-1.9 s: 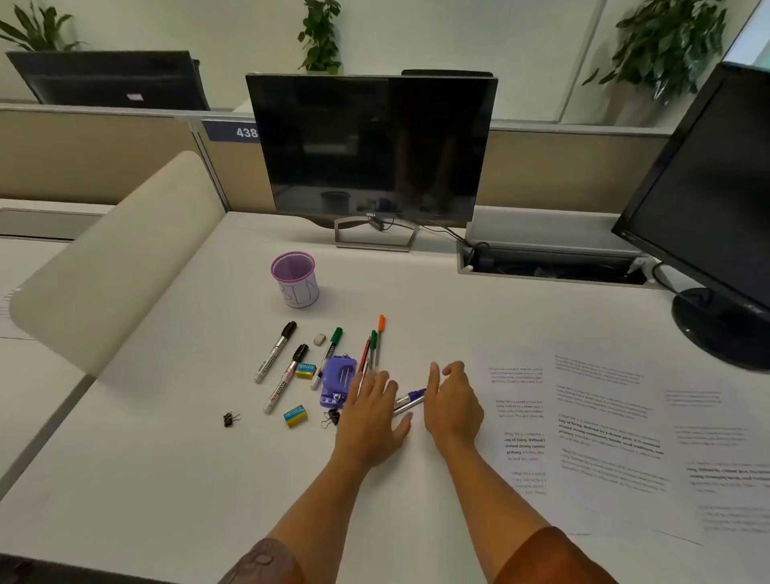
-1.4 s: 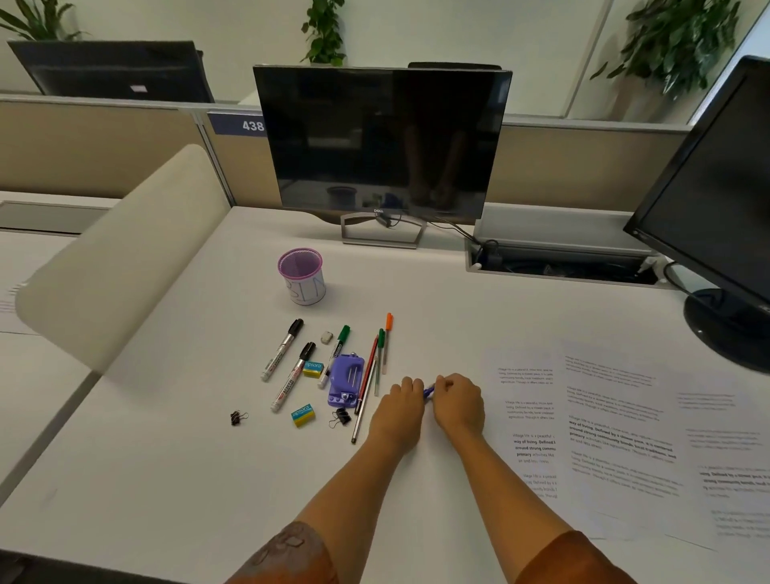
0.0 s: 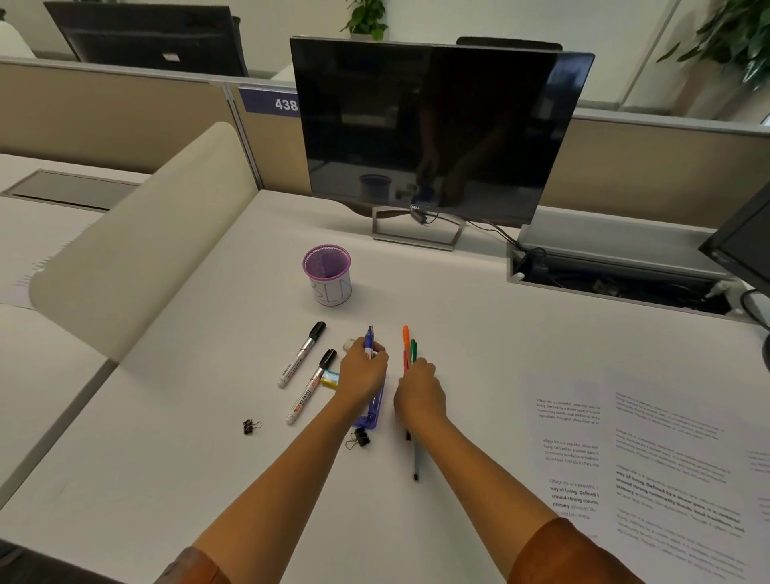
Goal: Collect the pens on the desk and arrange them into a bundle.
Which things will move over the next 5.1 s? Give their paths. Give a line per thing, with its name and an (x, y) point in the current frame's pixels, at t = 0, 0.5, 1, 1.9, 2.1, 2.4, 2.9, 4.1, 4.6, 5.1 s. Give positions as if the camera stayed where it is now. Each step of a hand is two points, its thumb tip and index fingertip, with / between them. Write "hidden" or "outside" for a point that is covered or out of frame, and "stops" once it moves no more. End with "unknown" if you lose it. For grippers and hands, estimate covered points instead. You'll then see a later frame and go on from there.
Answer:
bundle of pens and markers: (410, 379) (409, 383) (433, 389) (420, 415) (420, 397) (439, 356) (465, 354) (431, 361) (300, 342) (293, 340)
left hand: (379, 352)/(382, 352) (390, 361)/(394, 365) (402, 365)/(420, 396) (426, 368)/(433, 385) (416, 356)/(425, 373) (439, 347)/(441, 350) (462, 366)/(471, 360) (442, 371)/(442, 369) (325, 367)/(294, 345) (315, 367)/(288, 359)
right hand: (404, 381)/(415, 368) (411, 384)/(416, 374) (425, 359)/(425, 368) (427, 394)/(434, 384) (437, 403)/(447, 389) (457, 383)/(450, 370) (451, 333)/(434, 316) (471, 370)/(461, 365) (440, 371)/(441, 365) (434, 371)/(441, 365)

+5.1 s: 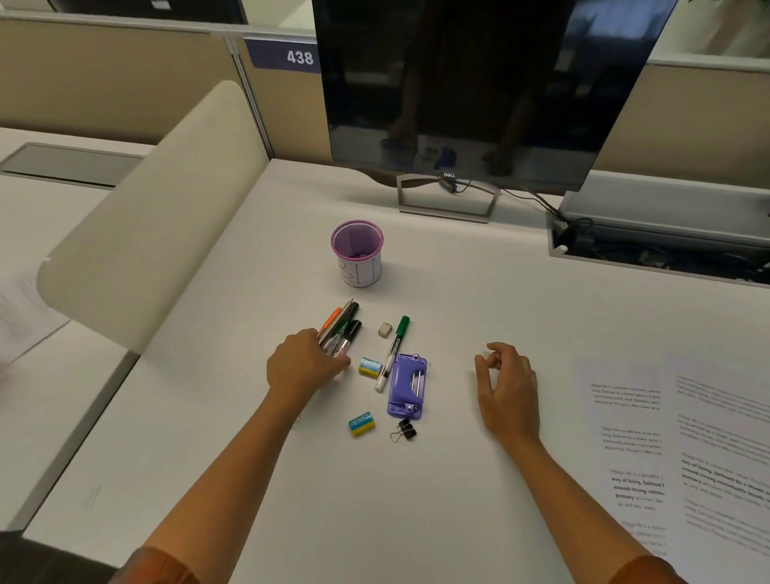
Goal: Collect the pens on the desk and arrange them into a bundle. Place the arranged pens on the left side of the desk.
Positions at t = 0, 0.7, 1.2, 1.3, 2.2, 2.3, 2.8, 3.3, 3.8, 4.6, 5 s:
bundle of pens and markers: (334, 331) (339, 320) (323, 329) (333, 327) (438, 284) (451, 284) (468, 287) (471, 290) (428, 286) (218, 308) (215, 310)
left hand: (350, 355)/(320, 346) (346, 338)/(330, 346) (354, 331)/(352, 334) (356, 310)/(364, 334) (449, 304)/(455, 290) (455, 303)/(464, 293) (466, 303)/(474, 293) (474, 304)/(483, 304) (426, 317)/(436, 303) (213, 331)/(200, 317) (231, 322)/(195, 318)
right hand: (482, 358)/(487, 350) (403, 328)/(423, 346) (403, 301)/(411, 325) (377, 304)/(382, 320) (401, 289)/(428, 259) (418, 285)/(440, 261) (440, 289)/(454, 266) (444, 293)/(455, 282) (420, 299)/(438, 273) (440, 338)/(442, 327) (440, 342)/(441, 329)

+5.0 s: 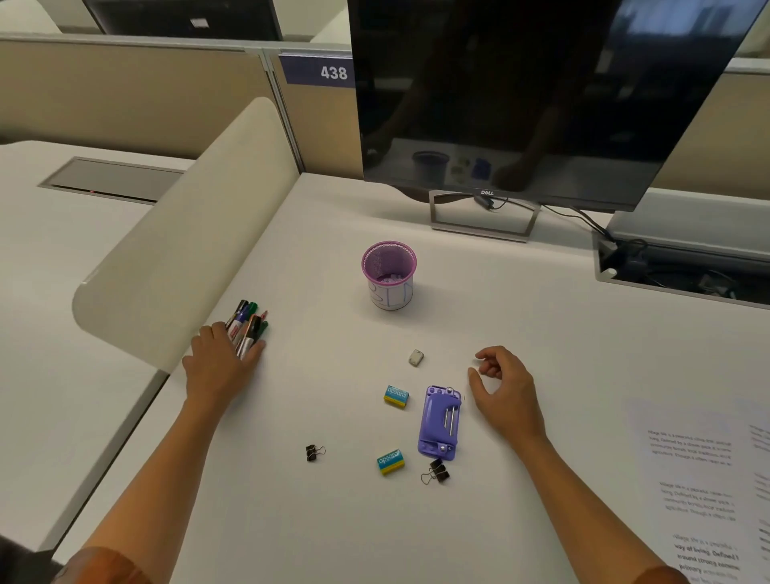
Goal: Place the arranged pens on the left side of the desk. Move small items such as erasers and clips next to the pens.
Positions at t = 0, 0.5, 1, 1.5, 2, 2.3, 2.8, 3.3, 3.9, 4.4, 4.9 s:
small grey-white eraser: (415, 358) (415, 358) (415, 358) (415, 358) (415, 358) (415, 358) (415, 358) (400, 357) (373, 376) hidden hidden
blue and yellow eraser: (396, 396) (396, 396) (396, 396) (396, 396) (396, 396) (396, 396) (396, 396) (394, 392) (374, 393) hidden hidden
blue and yellow eraser: (390, 461) (390, 461) (390, 461) (390, 461) (390, 461) (390, 461) (405, 453) (374, 437) hidden hidden hidden
black binder clip: (439, 471) (439, 471) (439, 471) (439, 471) (439, 471) (439, 471) (425, 465) (381, 448) (374, 414) hidden hidden
left hand: (259, 344)/(223, 338) (268, 345)/(227, 328) (269, 343)/(227, 322) (272, 344)/(224, 320) (323, 380)/(288, 348) (406, 465)/(365, 404) (447, 471)/(397, 404) (395, 436)/(367, 396) (391, 398)/(373, 358) (331, 356)/(332, 352) (284, 349)/(286, 345)
right hand: (475, 373)/(477, 361) (471, 373)/(477, 361) (470, 372)/(477, 359) (468, 372)/(478, 360) (466, 373)/(477, 362) (462, 374)/(473, 364) (453, 371)/(466, 356) (393, 405)/(399, 358) (401, 365)/(404, 348) (483, 353)/(481, 352) (484, 355)/(482, 347)

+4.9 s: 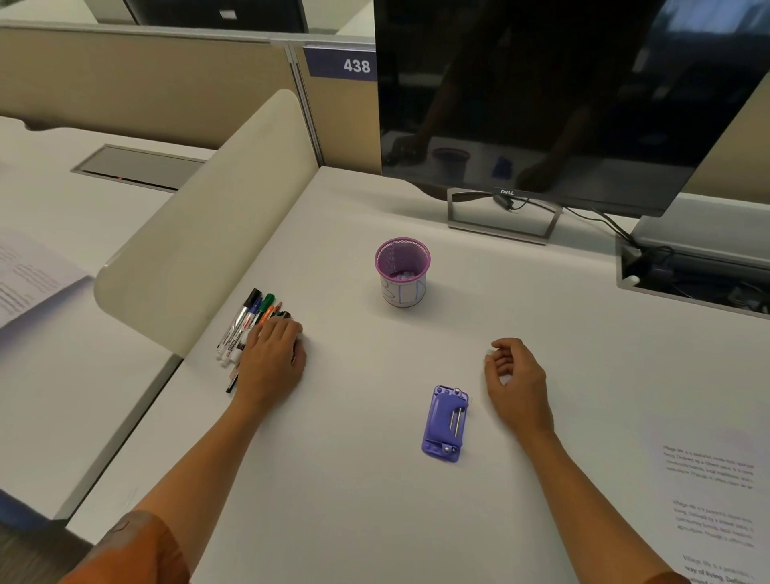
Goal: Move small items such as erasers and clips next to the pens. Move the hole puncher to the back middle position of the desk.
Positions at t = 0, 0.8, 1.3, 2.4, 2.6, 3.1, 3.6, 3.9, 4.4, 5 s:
purple hole puncher: (445, 423) (445, 423) (446, 421) (638, 369) (680, 359) (735, 329) (731, 323) (730, 322) (734, 324) (736, 324)
left hand: (295, 340)/(296, 337) (310, 347)/(285, 322) (387, 361)/(376, 335) (583, 356)/(558, 322) (591, 354)/(563, 312) (589, 355)/(560, 311) (591, 354)/(561, 313) (591, 354)/(561, 313) (593, 355)/(562, 313) (590, 399)/(576, 370)
right hand: (495, 358)/(493, 349) (473, 364)/(488, 351) (436, 467)/(444, 371) (616, 380)/(681, 354) (651, 360)/(721, 348) (700, 319)/outside (693, 315)/outside (694, 313)/outside (710, 313)/outside (762, 438)/outside

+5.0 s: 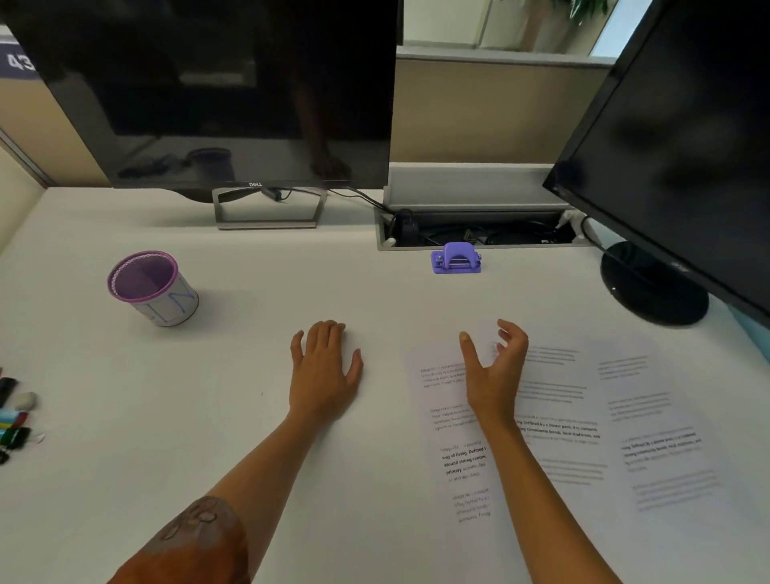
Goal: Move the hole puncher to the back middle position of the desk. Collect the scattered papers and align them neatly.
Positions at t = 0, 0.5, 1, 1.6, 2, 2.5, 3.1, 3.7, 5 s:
printed paper sheets: (559, 427) (559, 427) (559, 427) (544, 425) (535, 426) (527, 423) (469, 424) (461, 422) (492, 394)
left hand: (357, 353)/(345, 333) (396, 425)/(381, 408) (452, 437)/(416, 404) (463, 423)/(434, 412) (450, 440)/(444, 418) (442, 432)/(442, 412) (463, 426)/(428, 389) (453, 436)/(425, 390) (434, 402)/(454, 398)
right hand: (464, 339)/(496, 326) (484, 440)/(540, 426) (476, 447)/(539, 435) (481, 437)/(537, 424) (561, 426)/(625, 417) (566, 433)/(623, 418) (537, 426)/(543, 399) (607, 416)/(673, 389) (558, 368)/(558, 355)

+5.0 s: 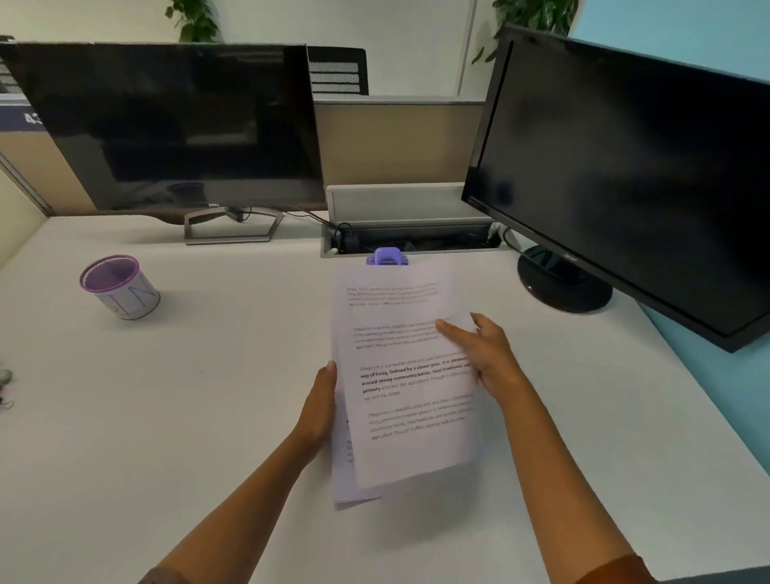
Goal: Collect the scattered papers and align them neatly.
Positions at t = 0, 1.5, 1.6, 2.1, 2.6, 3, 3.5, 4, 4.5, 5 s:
printed paper sheets: (405, 371) (343, 321) (337, 314) (337, 339) (337, 323) (349, 326) (305, 324) (307, 325) (331, 373) (338, 347)
left hand: (333, 363)/(359, 366) (303, 313)/(304, 303) (300, 312)/(298, 298) (307, 328)/(304, 312) (314, 334)/(303, 313) (324, 355)/(315, 333) (309, 352)/(296, 329) (283, 346)/(286, 327) (271, 365)/(275, 358) (279, 363)/(272, 347)
right hand: (436, 332)/(446, 326) (374, 317)/(376, 306) (368, 315)/(372, 297) (365, 328)/(370, 312) (365, 329)/(369, 311) (374, 346)/(376, 335) (383, 364)/(396, 341) (375, 359)/(375, 346) (399, 357)/(398, 348) (400, 346)/(404, 336)

